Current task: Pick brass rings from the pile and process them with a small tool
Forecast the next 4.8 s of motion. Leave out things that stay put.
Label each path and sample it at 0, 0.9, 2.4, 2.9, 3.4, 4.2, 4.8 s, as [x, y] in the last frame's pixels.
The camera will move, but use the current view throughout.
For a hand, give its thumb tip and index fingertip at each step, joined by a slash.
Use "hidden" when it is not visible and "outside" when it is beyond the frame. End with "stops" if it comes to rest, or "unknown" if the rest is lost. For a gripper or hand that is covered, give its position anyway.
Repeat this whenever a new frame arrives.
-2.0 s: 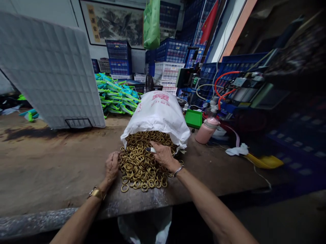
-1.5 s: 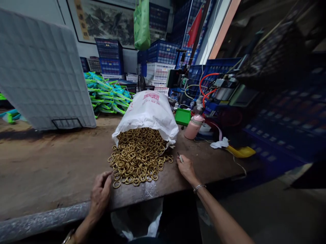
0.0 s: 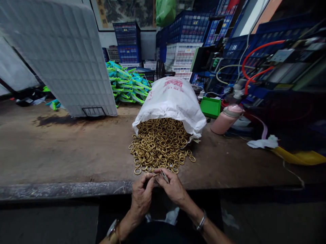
small blade tool with white-wrapped handle: [165, 177] [161, 178] hidden [149, 173] [155, 172] [161, 174] [156, 181]
right hand: [157, 176]/[154, 174] [158, 178]/[157, 183] unknown

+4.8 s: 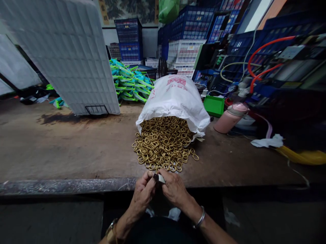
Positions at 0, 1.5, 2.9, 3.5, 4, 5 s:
small blade tool with white-wrapped handle: [160, 178] [180, 166] [160, 179] [159, 179] [183, 171] [189, 165]
left hand: [157, 176]/[154, 182] [160, 174]/[160, 176] [153, 175]/[152, 182] [153, 180]/[153, 188] [152, 176]/[153, 181] [167, 174]/[166, 175]
right hand: [166, 183]/[157, 179] [179, 167]/[177, 167] [161, 182]/[157, 182] [164, 181]/[159, 179] [183, 171]/[182, 169] [182, 164]/[184, 170]

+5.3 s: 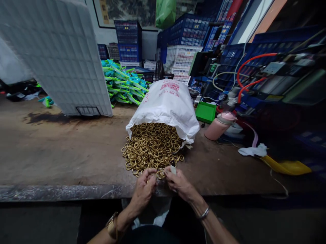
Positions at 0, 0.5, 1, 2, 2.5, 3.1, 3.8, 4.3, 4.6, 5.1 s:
small blade tool with white-wrapped handle: [173, 169] [164, 167] [165, 165] [159, 165] [152, 168] [151, 170] [152, 165] [151, 166] [154, 165] [149, 173]
left hand: [157, 174]/[157, 172] [155, 172]/[157, 177] [155, 170]/[154, 175] [144, 171]/[143, 177] [139, 166]/[140, 172] [139, 170]/[139, 172] [141, 170]/[142, 175] [143, 172]/[141, 177] [142, 172]/[141, 176] [143, 175]/[141, 179]
right hand: [165, 171]/[167, 175] [157, 166]/[161, 173] [159, 164]/[160, 171] [160, 167]/[156, 168] [143, 167]/[145, 174] [144, 168]/[147, 175] [145, 165]/[147, 172] [143, 167]/[146, 173] [148, 164]/[150, 172] [156, 178]/[151, 174]

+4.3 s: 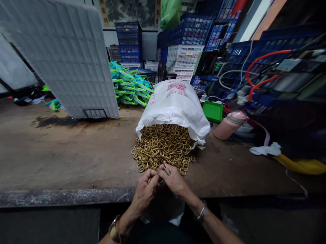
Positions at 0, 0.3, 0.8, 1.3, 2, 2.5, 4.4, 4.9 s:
small blade tool with white-wrapped handle: [166, 169] [169, 168] [162, 176] [179, 162] [170, 167] [165, 166] hidden hidden
handful of brass rings: hidden hidden hidden [151, 188] [154, 177] [150, 176] hidden hidden
left hand: [160, 175]/[157, 180] [158, 175]/[157, 179] [160, 178]/[157, 183] [153, 172]/[155, 178] [156, 167]/[157, 168] [157, 169]/[156, 175] unknown
right hand: [158, 169]/[161, 175] [162, 167]/[165, 175] [170, 180]/[164, 176] [183, 164]/[178, 161] [163, 166]/[163, 171] [158, 165]/[160, 170] unknown

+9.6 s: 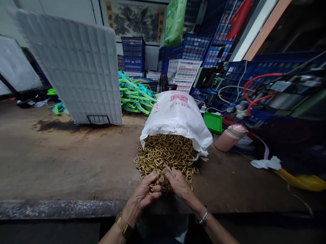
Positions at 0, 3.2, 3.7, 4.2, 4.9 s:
small blade tool with white-wrapped handle: [172, 172] hidden hidden [166, 173] [167, 183]
handful of brass rings: [154, 184] hidden hidden hidden [152, 194]

